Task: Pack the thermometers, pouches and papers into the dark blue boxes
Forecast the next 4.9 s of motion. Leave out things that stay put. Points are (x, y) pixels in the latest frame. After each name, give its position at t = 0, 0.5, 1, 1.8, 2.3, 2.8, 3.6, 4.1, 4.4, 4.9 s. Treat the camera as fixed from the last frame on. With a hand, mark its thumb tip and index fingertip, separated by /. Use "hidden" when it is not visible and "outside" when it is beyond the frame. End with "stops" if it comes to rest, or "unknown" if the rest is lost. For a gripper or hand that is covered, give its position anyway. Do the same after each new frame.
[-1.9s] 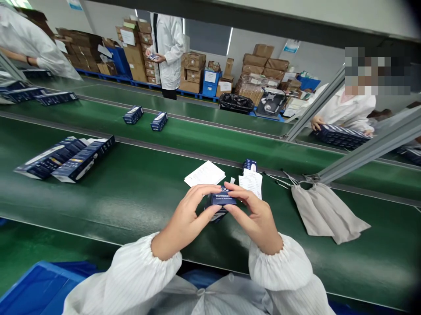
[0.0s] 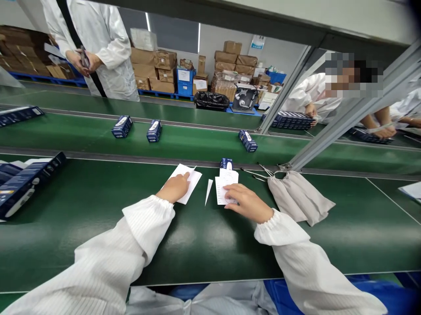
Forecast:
dark blue thermometer box: (32, 186) (32, 186) (32, 186) (32, 186) (32, 186) (32, 186) (32, 186) (90, 184) (121, 184) (191, 199)
gray drawstring pouch: (284, 198) (284, 198) (284, 198) (285, 194) (264, 197) (177, 203) (140, 212) (154, 207) (170, 191) (239, 157)
white instruction manual: (185, 182) (206, 222) (234, 240) hidden hidden hidden (111, 244) (125, 236) (140, 219) (214, 186)
white paper with red stamp: (227, 189) (228, 187) (236, 228) (236, 242) (207, 246) (154, 251) hidden hidden hidden hidden
left hand: (189, 181)/(189, 175) (201, 213)/(204, 202) (227, 212)/(225, 205) (225, 220)/(230, 212) (215, 216)/(224, 213) (165, 202)/(180, 192) (130, 212)/(141, 192) unknown
right hand: (227, 207)/(225, 201) (235, 185)/(235, 191) (248, 210)/(246, 210) (288, 202)/(286, 189) (258, 214)/(251, 195) (177, 214)/(182, 191) (134, 233)/(140, 217) (140, 224)/(153, 211) (152, 211)/(166, 197) (217, 178)/(218, 167)

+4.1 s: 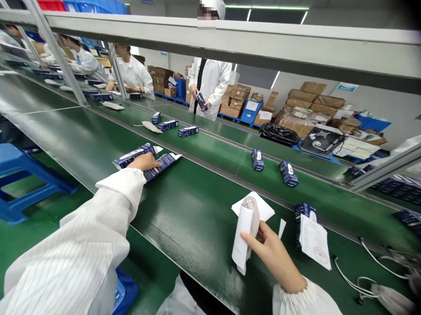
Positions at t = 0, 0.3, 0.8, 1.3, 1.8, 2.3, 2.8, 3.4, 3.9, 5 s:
dark blue thermometer box: (192, 175) (216, 184) (281, 230) (289, 234) (292, 243) (298, 245) (305, 250) (309, 259) (342, 205) (406, 218)
gray drawstring pouch: (251, 220) (277, 215) (419, 226) (356, 228) (308, 245) hidden hidden hidden hidden hidden
white instruction manual: (242, 236) (262, 229) (372, 241) (328, 230) hidden hidden hidden hidden hidden hidden
right hand: (244, 230)/(245, 223) (263, 226)/(264, 217) (374, 235)/(355, 219) (350, 241)/(349, 215) (337, 243)/(314, 227) (312, 245)/(309, 228) (312, 261)/(312, 243) (309, 267)/(305, 244) (359, 205)/(349, 206) (322, 257)/(323, 252)

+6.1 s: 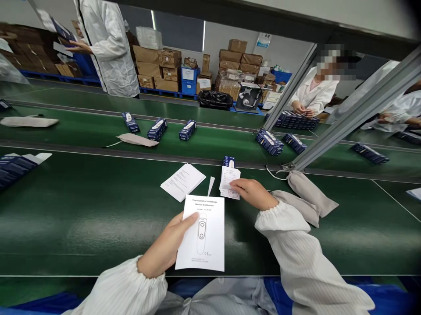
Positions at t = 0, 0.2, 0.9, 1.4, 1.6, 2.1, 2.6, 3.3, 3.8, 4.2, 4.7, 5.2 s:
dark blue thermometer box: (16, 169) (16, 169) (16, 169) (16, 169) (16, 169) (16, 169) (16, 169) (16, 169) (16, 169) (16, 169) outside (63, 224)
gray drawstring pouch: (137, 140) (137, 140) (137, 140) (144, 145) (145, 146) (134, 160) (125, 200) (132, 203) (95, 207) (85, 200) (96, 180) (150, 140)
white instruction manual: (202, 232) (210, 230) (165, 199) hidden hidden hidden hidden hidden hidden (97, 217) (112, 198) (173, 174)
white paper with red stamp: (230, 182) (229, 182) (156, 188) (136, 181) (132, 181) (106, 209) (126, 221) (131, 241) hidden hidden hidden hidden
left hand: (201, 212)/(206, 209) (207, 210)/(214, 209) (166, 181)/(170, 178) (146, 175)/(150, 172) (140, 172)/(148, 170) (144, 182)/(160, 177) (142, 194)/(154, 186) (138, 196)/(154, 186) (123, 200)/(126, 183) (94, 183)/(105, 178) (59, 193)/(46, 180) (158, 208)/(147, 180)
right hand: (233, 187)/(232, 191) (234, 184)/(234, 190) (170, 180)/(178, 184) (152, 150)/(155, 146) (159, 149)/(159, 144) (182, 163)/(172, 155) (153, 192)/(159, 175) (150, 209)/(159, 185) (133, 219)/(138, 190) (113, 208)/(125, 205) (125, 193)/(141, 184) (176, 169)/(187, 159)

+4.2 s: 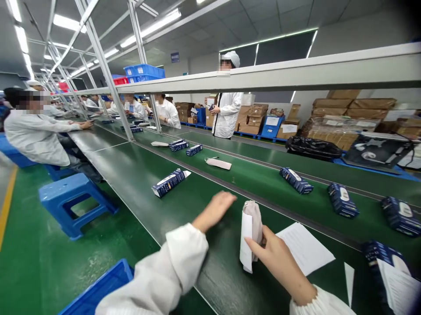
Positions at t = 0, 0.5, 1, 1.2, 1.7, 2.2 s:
dark blue thermometer box: (170, 182) (218, 197) (305, 260) (319, 267) (331, 274) (330, 282)
gray drawstring pouch: (253, 226) (288, 219) outside outside outside (395, 294)
white instruction manual: (246, 242) (273, 236) outside (390, 254) (372, 275) hidden
left hand: (239, 207)/(242, 204) (216, 204)/(210, 191) (329, 279)/(305, 232) (360, 299)/(340, 253) (382, 301)/(363, 257) (337, 275)/(333, 251)
right hand: (250, 238)/(254, 239) (277, 233)/(278, 226) outside/(406, 240) (398, 268)/(399, 247) (405, 279)/(386, 269) (386, 284)/(347, 254)

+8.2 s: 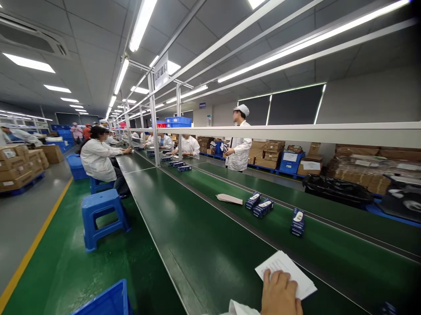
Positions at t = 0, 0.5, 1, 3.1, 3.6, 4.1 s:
gray drawstring pouch: (230, 199) (230, 199) (230, 199) outside outside outside
left hand: (303, 303)/(302, 286) (302, 298)/(302, 286) (301, 289)/(303, 278) outside (298, 294)/(295, 278) (298, 270)/(296, 265)

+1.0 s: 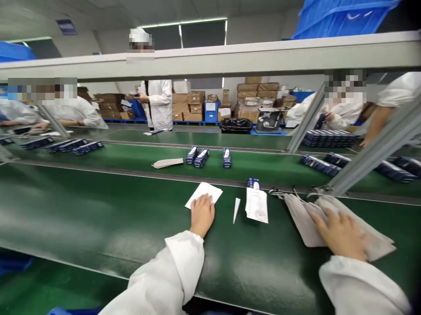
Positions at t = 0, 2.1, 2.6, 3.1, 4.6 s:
gray drawstring pouch: (168, 163) (274, 214) (292, 210) (292, 203) (318, 203)
white instruction manual: (204, 195) (204, 195) (204, 195) (209, 197) (266, 242)
white paper with red stamp: (257, 205) (257, 205) (257, 205) (257, 200) (268, 235)
left hand: (213, 203)/(214, 196) (255, 198)/(267, 194) (211, 208)/(210, 199) (210, 194)/(211, 190) (262, 221)/(268, 215)

